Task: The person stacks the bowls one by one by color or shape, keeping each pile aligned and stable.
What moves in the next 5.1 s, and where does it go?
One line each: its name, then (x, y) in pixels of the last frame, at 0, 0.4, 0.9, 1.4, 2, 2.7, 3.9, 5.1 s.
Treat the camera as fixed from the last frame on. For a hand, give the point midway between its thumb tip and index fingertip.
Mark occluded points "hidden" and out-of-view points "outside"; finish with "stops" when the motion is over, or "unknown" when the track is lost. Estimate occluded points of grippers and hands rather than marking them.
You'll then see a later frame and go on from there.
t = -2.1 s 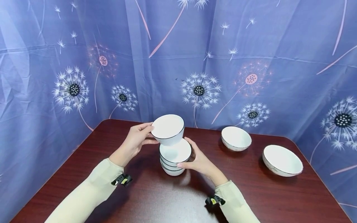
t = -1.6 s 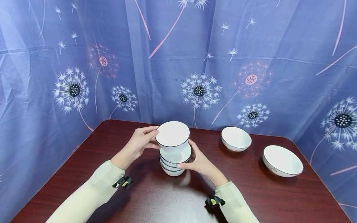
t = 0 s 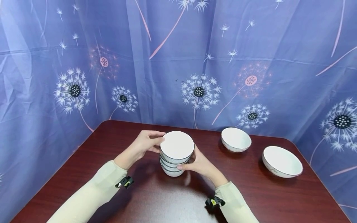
left hand: (167, 137) (167, 138) (165, 139) (164, 138) (163, 134) (176, 123) (228, 126) (226, 137)
right hand: (183, 152) (183, 153) (183, 152) (184, 151) (185, 149) (198, 144) (274, 142) (304, 161)

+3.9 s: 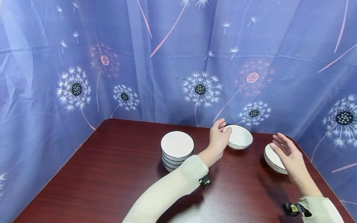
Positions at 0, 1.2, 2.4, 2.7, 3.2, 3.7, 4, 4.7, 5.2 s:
shallow white patterned bowl: (239, 137) (238, 137) (238, 137) (238, 137) (239, 141) (240, 141) (239, 143) (234, 150) (232, 155)
shallow white patterned bowl: (278, 159) (278, 159) (286, 158) stops
left hand: (230, 124) (227, 135) (229, 138) (229, 138) (229, 141) (229, 142) (227, 144) (222, 149) (219, 154)
right hand: (275, 139) (305, 159) (301, 160) stops

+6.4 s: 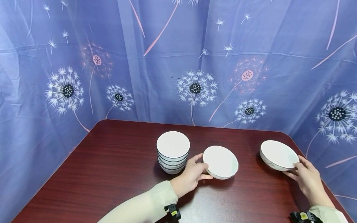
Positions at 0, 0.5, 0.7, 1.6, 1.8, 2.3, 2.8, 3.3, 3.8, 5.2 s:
shallow white patterned bowl: (279, 155) (279, 155) (279, 155) (279, 155) (279, 155) (274, 154) (268, 150) (262, 146) (257, 144) (234, 146)
right hand: (297, 159) (297, 158) (297, 157) (296, 157) (295, 157) (291, 155) (286, 151) (279, 147) (274, 143) (250, 142)

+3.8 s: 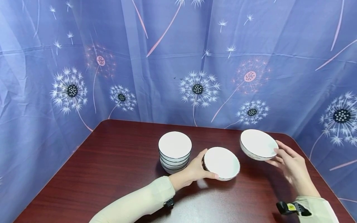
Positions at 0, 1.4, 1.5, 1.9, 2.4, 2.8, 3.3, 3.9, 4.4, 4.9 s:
shallow white patterned bowl: (259, 145) (236, 147) (235, 147) (229, 150) (225, 155) (224, 157) (222, 158) stops
right hand: (277, 145) (253, 143) (251, 143) (244, 145) (240, 148) (239, 149) (239, 150) (239, 152) stops

